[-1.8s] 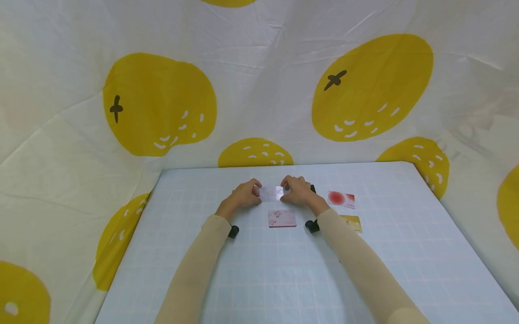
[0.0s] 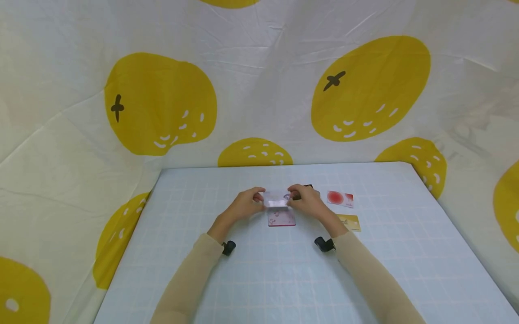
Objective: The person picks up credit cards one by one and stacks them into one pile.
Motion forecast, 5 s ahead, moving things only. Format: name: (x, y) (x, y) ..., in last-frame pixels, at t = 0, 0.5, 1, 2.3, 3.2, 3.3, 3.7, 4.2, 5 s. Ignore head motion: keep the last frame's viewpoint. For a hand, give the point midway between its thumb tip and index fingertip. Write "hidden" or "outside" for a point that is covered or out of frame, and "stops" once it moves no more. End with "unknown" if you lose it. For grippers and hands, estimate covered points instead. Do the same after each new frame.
pale lilac credit card: (277, 198) (281, 210) (282, 215) stops
left hand: (265, 200) (269, 212) (270, 218) (269, 220) (271, 203) (272, 200) (280, 192) (286, 192) (291, 194)
right hand: (288, 197) (292, 208) (292, 213) (291, 215) (306, 200) (308, 197) (312, 187) stops

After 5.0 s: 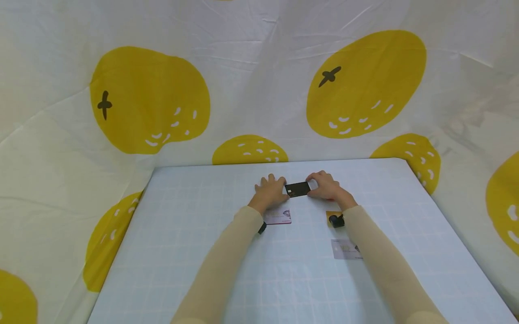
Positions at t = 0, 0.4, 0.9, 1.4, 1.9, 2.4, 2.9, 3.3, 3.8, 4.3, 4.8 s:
black credit card: (298, 189) (298, 189) (298, 188) (298, 189) (299, 189) (299, 188) (296, 186) (290, 188) (280, 199) (277, 211) (276, 213)
left hand: (287, 192) (287, 192) (286, 192) (287, 192) (286, 191) (287, 188) (282, 184) (275, 186) (266, 196) (261, 208) (261, 212)
right hand: (307, 188) (308, 188) (309, 187) (309, 188) (309, 188) (309, 187) (309, 183) (303, 185) (294, 196) (290, 207) (288, 211)

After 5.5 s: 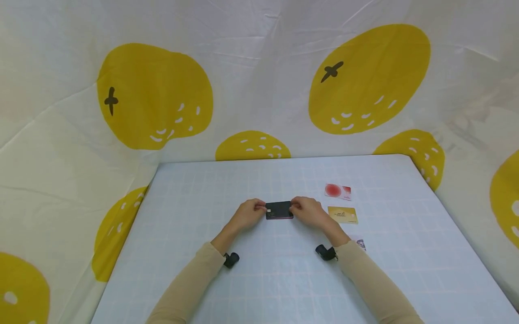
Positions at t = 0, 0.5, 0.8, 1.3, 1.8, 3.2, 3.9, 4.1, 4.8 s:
left hand: (265, 208) (265, 209) (265, 209) (265, 202) (280, 189) (326, 182) stops
right hand: (290, 207) (290, 208) (290, 208) (293, 207) (309, 197) (354, 187) (353, 188) (353, 187) (355, 184)

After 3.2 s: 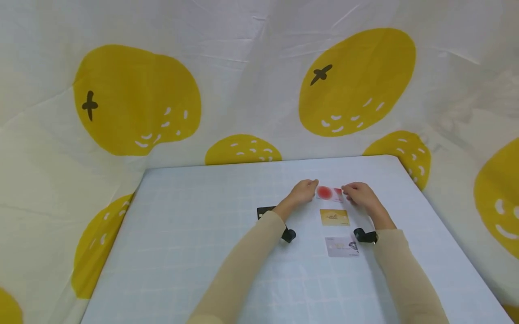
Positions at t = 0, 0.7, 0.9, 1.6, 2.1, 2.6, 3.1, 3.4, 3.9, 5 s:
white card with red circle: (329, 193) (330, 194) (329, 193) (330, 193) (329, 192) (323, 191) (310, 189) (296, 191) (277, 200) (270, 212)
left hand: (317, 184) (316, 182) (315, 182) (316, 183) (314, 184) (310, 183) (295, 182) (282, 185) (263, 195) (256, 208)
right hand: (345, 189) (344, 190) (344, 188) (346, 186) (345, 185) (339, 183) (325, 182) (312, 184) (292, 192) (283, 204)

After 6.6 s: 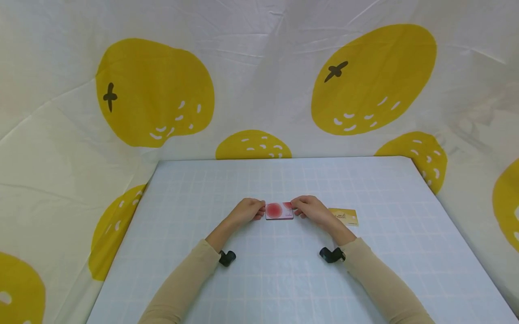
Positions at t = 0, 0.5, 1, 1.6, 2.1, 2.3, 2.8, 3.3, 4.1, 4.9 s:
left hand: (264, 207) (263, 206) (274, 207) (307, 209) (333, 213) (333, 215) (332, 219) (331, 219) (331, 219) (334, 216)
right hand: (291, 205) (294, 205) (306, 206) (339, 205) (356, 212) (355, 214) (356, 219) (357, 220) (357, 219) (356, 212)

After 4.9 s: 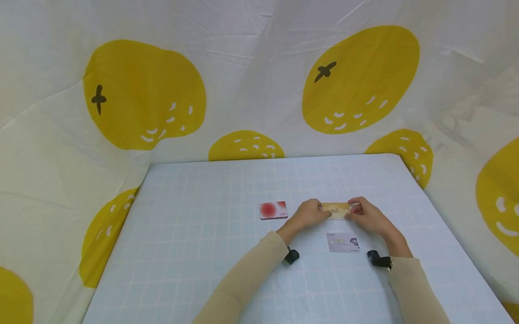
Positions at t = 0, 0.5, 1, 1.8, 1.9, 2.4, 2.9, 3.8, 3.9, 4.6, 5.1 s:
gold credit card: (336, 211) (336, 209) (327, 204) (296, 202) (292, 201) (277, 203) (272, 206) stops
left hand: (327, 213) (326, 209) (316, 201) (285, 199) (281, 199) (265, 201) (260, 204) (261, 212) (261, 211) (260, 211) (277, 222)
right hand: (348, 209) (349, 205) (343, 201) (312, 199) (307, 199) (291, 200) (286, 203) (284, 206) (284, 206) (287, 207) (302, 211)

